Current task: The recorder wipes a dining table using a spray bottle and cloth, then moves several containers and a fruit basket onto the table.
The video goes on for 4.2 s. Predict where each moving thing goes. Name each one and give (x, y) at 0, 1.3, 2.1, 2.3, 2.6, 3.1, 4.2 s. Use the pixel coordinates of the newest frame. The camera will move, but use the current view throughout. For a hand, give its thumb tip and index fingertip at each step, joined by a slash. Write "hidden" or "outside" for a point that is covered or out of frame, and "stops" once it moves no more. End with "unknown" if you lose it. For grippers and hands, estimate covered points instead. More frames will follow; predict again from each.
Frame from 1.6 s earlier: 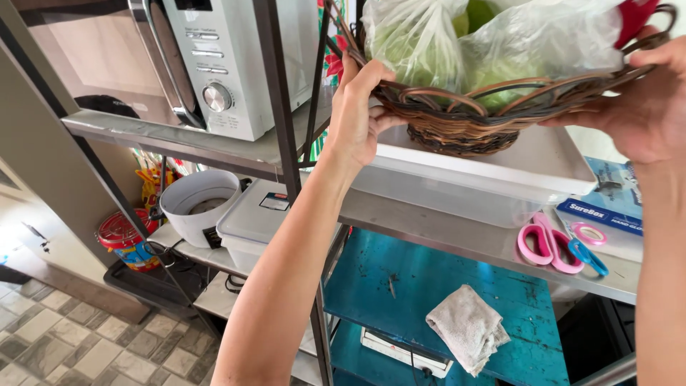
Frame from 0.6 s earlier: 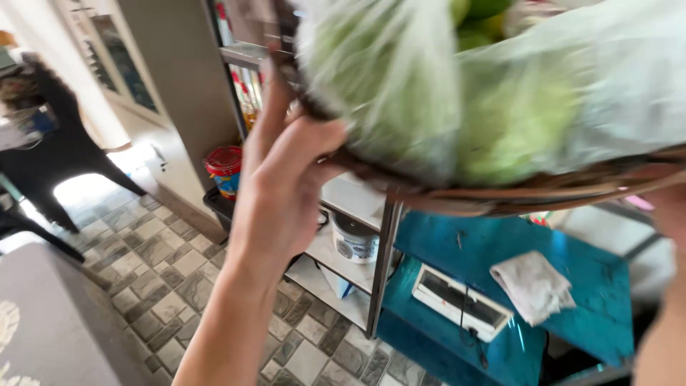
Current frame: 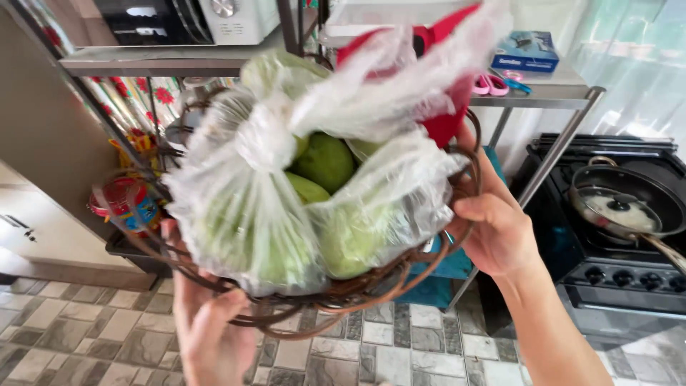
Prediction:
wicker basket with bagged green fruit and red cap: (322, 204) outside outside outside outside outside outside
left hand: (237, 294)/(181, 215) outside outside outside outside outside outside
right hand: (462, 209)/(458, 127) (155, 348)/(124, 316) outside outside outside outside outside

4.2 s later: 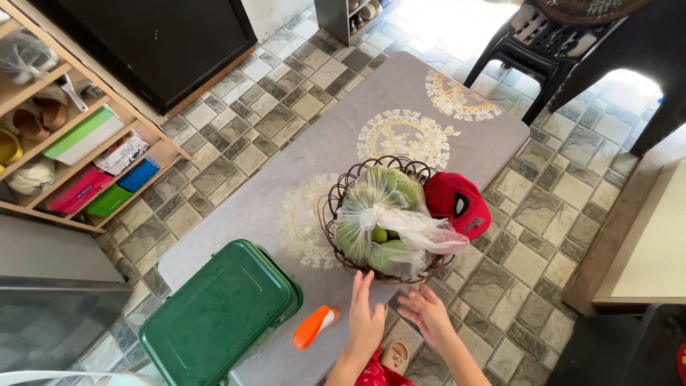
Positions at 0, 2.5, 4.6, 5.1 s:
left hand: (377, 303)/(374, 272) outside outside outside

